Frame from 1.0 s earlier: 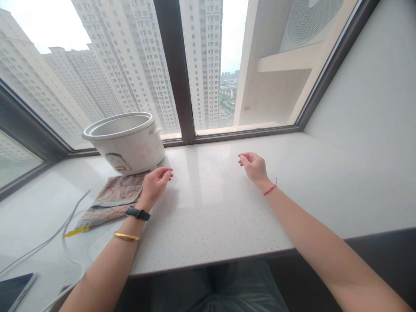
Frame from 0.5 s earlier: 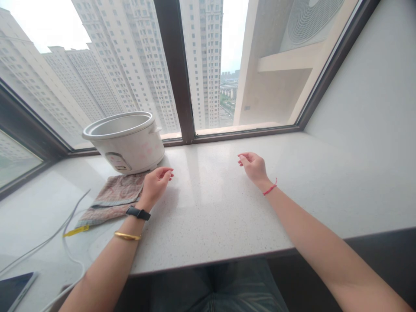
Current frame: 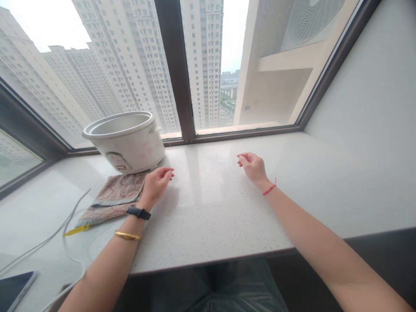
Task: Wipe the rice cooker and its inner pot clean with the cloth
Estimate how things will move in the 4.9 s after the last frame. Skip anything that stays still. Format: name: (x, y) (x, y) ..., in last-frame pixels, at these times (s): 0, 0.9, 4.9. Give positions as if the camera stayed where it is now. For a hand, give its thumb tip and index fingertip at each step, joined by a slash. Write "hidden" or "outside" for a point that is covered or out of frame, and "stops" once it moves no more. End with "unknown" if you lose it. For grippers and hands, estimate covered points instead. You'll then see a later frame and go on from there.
left hand: (171, 172)/(173, 171) (168, 170)/(169, 167) (162, 167)/(151, 169)
right hand: (240, 156)/(237, 158) (238, 158)/(235, 160) (238, 141)/(253, 130)

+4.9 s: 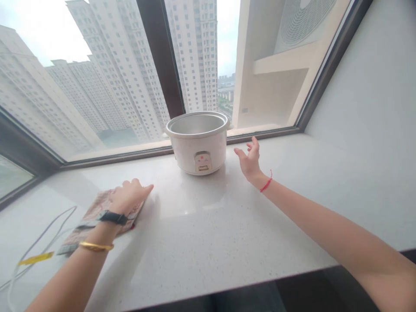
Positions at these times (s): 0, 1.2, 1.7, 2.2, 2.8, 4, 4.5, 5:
metal inner pot: (198, 125) (198, 124) hidden hidden (175, 180) (183, 190) (180, 195) (183, 201)
pink patterned cloth: (101, 217) (237, 200) (238, 199) (237, 199) (244, 200) (196, 215) (194, 217) (203, 208)
left hand: (155, 179)/(144, 182) (183, 126)/(177, 126) unknown
right hand: (235, 148)/(251, 136) (228, 188)/(222, 180) (227, 187)/(223, 180) (228, 187)/(223, 181) (223, 196)/(231, 179) (182, 216)/(189, 213) (189, 233)/(195, 224) (200, 224)/(206, 213)

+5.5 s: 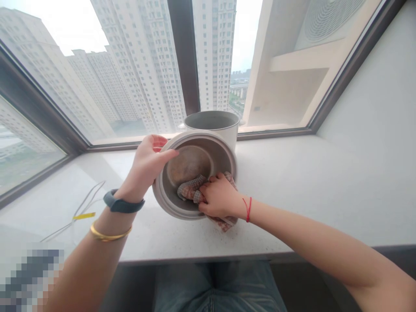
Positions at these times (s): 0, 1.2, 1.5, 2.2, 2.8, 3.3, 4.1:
metal inner pot: (196, 175) (206, 176) (214, 174) (217, 177) (221, 176) (221, 174) (225, 182)
pink patterned cloth: (208, 198) (229, 183) (227, 197) (226, 196) (227, 180) (207, 193) (224, 217)
left hand: (178, 152)/(169, 143) (204, 142)/(195, 144) (185, 170)/(175, 157) (182, 193)/(176, 175) (187, 177)/(190, 164) (192, 169)/(187, 145) (187, 175)/(178, 157)
right hand: (199, 202)/(207, 199) (241, 192)/(233, 190) (234, 212)/(227, 207) (217, 198)/(223, 194) (216, 177)/(218, 163) (197, 193)/(187, 179) (211, 207)/(213, 210)

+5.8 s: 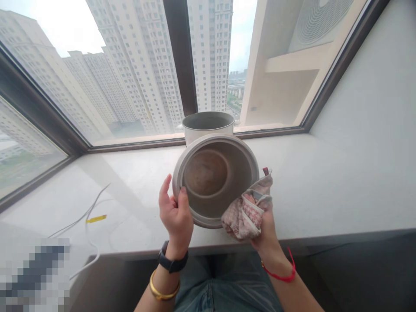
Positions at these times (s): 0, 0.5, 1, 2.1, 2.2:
metal inner pot: (216, 179) (213, 174) (209, 167) (209, 187) (206, 186)
pink patterned cloth: (247, 209) hidden hidden (220, 162) (219, 162)
left hand: (183, 188)/(169, 177) (191, 211)/(200, 197) (209, 203)/(207, 210) (150, 183)/(200, 193) (150, 180)/(201, 191)

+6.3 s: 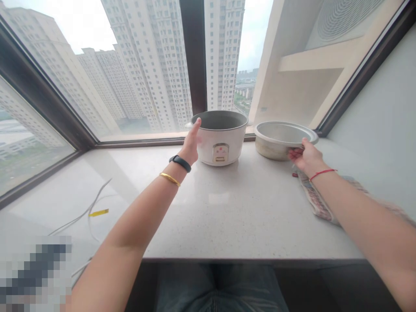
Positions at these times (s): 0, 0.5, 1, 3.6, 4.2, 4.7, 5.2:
white rice cooker body: (220, 139) (215, 141) (204, 147) (216, 174) (216, 174) (220, 176) (223, 177)
pink patterned cloth: (328, 198) (328, 198) (365, 205) (276, 134) hidden (236, 155) (190, 174)

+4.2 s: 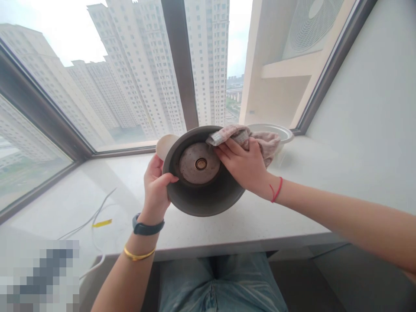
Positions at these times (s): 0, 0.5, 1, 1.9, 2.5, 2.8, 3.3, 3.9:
white rice cooker body: (204, 171) (208, 172) (209, 172) (207, 169) (211, 169) (211, 168) (215, 166) (216, 165)
pink patterned cloth: (246, 141) (201, 151) (180, 169) (226, 172) (250, 174) (246, 157) (206, 160) (209, 200)
left hand: (177, 177)/(172, 154) (180, 181)/(171, 157) (162, 175)/(169, 159) (178, 169)/(170, 158) (183, 166)/(180, 148) (186, 165)/(182, 148) (187, 165)/(182, 149) (188, 165)/(183, 152)
right hand: (227, 153)/(212, 146) (213, 139)/(209, 139) (183, 150)/(179, 151) unknown

